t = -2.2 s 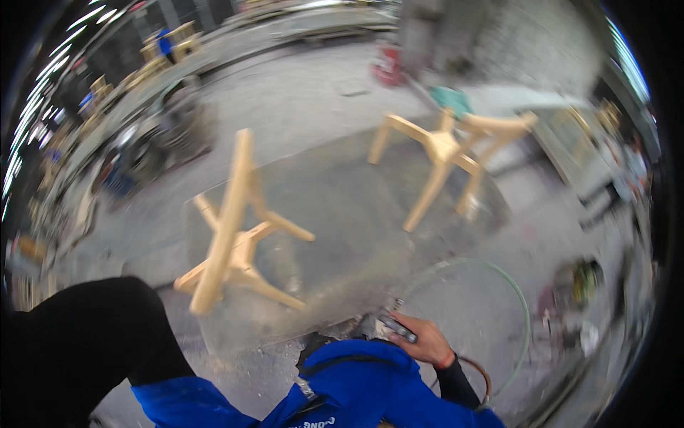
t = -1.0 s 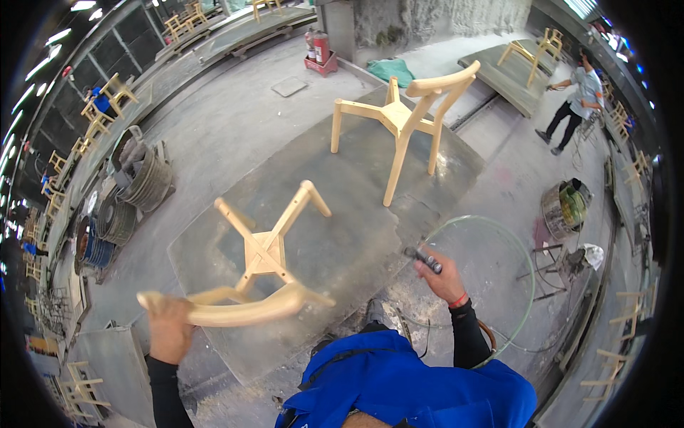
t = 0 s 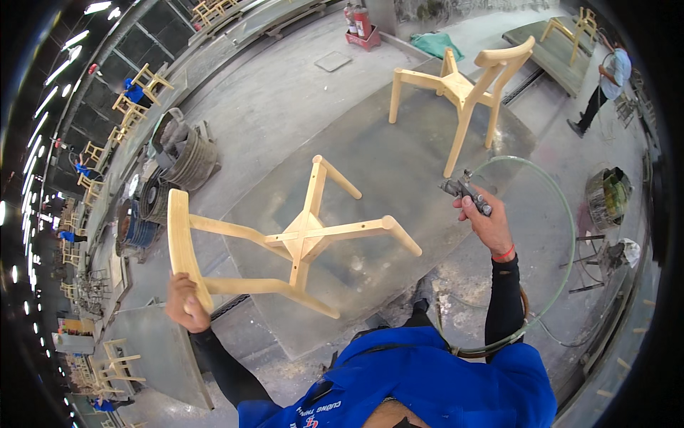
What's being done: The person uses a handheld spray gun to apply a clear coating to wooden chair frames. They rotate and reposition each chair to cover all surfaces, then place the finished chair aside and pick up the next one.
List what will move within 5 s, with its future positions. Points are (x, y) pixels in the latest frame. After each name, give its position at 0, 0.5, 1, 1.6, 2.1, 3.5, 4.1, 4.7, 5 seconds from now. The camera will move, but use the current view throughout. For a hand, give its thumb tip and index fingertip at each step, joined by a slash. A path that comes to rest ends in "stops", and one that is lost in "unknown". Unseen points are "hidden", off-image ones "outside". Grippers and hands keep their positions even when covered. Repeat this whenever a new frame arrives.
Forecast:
light wooden chair frame: (302, 235) (268, 246) (266, 241) (260, 234) (261, 226) (255, 240) (254, 240) (258, 236) (259, 235)
metal spray gun with hose: (465, 194) (381, 208) (368, 186) (444, 246) (456, 326) (371, 359) (337, 375) (340, 375) (316, 378)
left hand: (192, 294)/(194, 292) (154, 296)/(157, 292) (146, 283)/(150, 280) (134, 246)/(138, 243) (141, 218)/(142, 210) (141, 216)/(155, 210) (141, 214)/(157, 207) (140, 206)/(158, 201) (142, 204)/(161, 198)
right hand: (463, 198)/(460, 186) (375, 219)/(370, 203) (364, 194)/(364, 190) (447, 261)/(438, 234) (449, 332)/(456, 319) (360, 367)/(375, 352) (330, 387)/(337, 365) (332, 383)/(339, 366) (314, 386)/(315, 368)

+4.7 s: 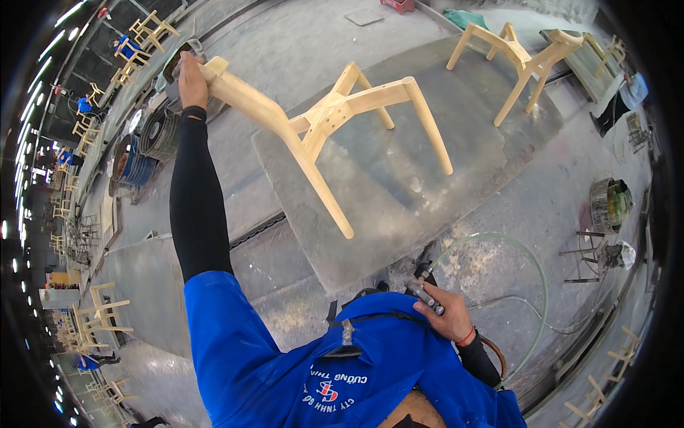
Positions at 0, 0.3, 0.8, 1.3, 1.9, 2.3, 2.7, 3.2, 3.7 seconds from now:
light wooden chair frame: (326, 116) (327, 116) (326, 114) (326, 113) (336, 112) (334, 117) (321, 115) (320, 108) (312, 116)
metal spray gun with hose: (423, 295) (389, 304) (380, 267) (363, 244) (363, 142) (395, 192) (379, 199) (406, 185) (441, 233)
left hand: (184, 54)/(202, 62) (185, 55)/(206, 61) (196, 53)/(213, 55) (207, 55)/(214, 60) (205, 76)/(208, 77) (191, 76)/(196, 74) (179, 61)/(183, 58) (176, 61)/(183, 58) (165, 81)/(169, 73)
right hand: (414, 307)/(421, 283) (384, 316)/(389, 288) (372, 295)/(378, 252) (357, 278)/(364, 227) (357, 164)/(360, 129) (385, 203)/(390, 179) (371, 206)/(375, 192) (396, 188)/(410, 173) (434, 238)/(442, 226)

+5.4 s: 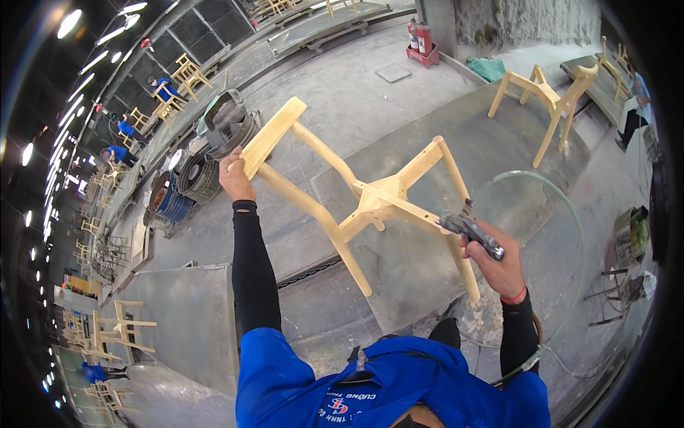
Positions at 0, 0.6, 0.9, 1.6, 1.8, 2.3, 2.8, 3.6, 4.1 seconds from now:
light wooden chair frame: (379, 199) (442, 204) (458, 182) (448, 169) (449, 168) (451, 172) (449, 184) (455, 172) (453, 142)
metal spray gun with hose: (468, 232) (519, 251) (548, 269) (531, 220) (563, 182) (542, 194) (536, 205) (564, 254) (557, 259)
left hand: (239, 161)/(236, 156) (349, 191)/(351, 191) (364, 128)/(359, 117) (462, 241)/(449, 236) (466, 244)/(451, 236) (454, 251)/(443, 242) (432, 260)/(422, 251) (438, 244)/(424, 235) (415, 171)/(409, 165)
right hand: (468, 248)/(467, 222) (514, 262)/(518, 241) (543, 278)/(550, 258) (524, 242)/(530, 205) (555, 195)/(561, 169) (547, 205)/(538, 191) (536, 216)/(531, 200) (561, 263)/(563, 244) (551, 270)/(558, 248)

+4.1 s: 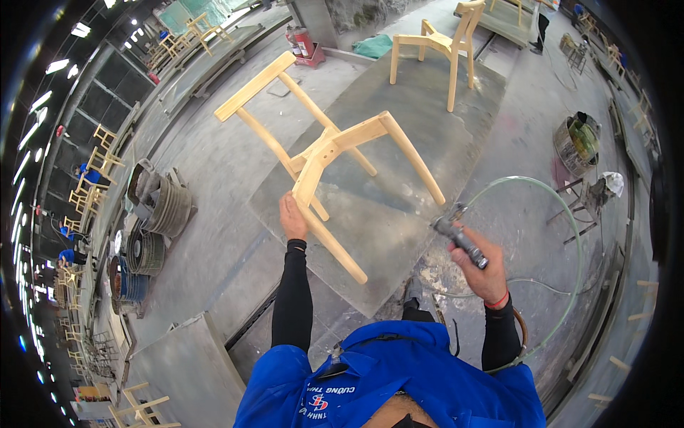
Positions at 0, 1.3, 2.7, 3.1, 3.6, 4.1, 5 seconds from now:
light wooden chair frame: (324, 152) (320, 146) (323, 143) stops
metal spray gun with hose: (458, 240) (461, 291) (379, 326) (415, 267) (359, 197) (376, 195) (512, 217)
left hand: (294, 197)/(290, 192) (272, 173)/(289, 176) (296, 152)/(309, 164) (304, 168)/(297, 172) (293, 173)/(284, 177) (294, 177)/(287, 181) (285, 173)/(279, 177)
right hand: (453, 254)/(456, 227) (457, 308)/(457, 281) (370, 341)/(379, 312) (406, 271)/(414, 256) (355, 204)/(357, 193) (372, 202)/(375, 190) (506, 224)/(509, 208)

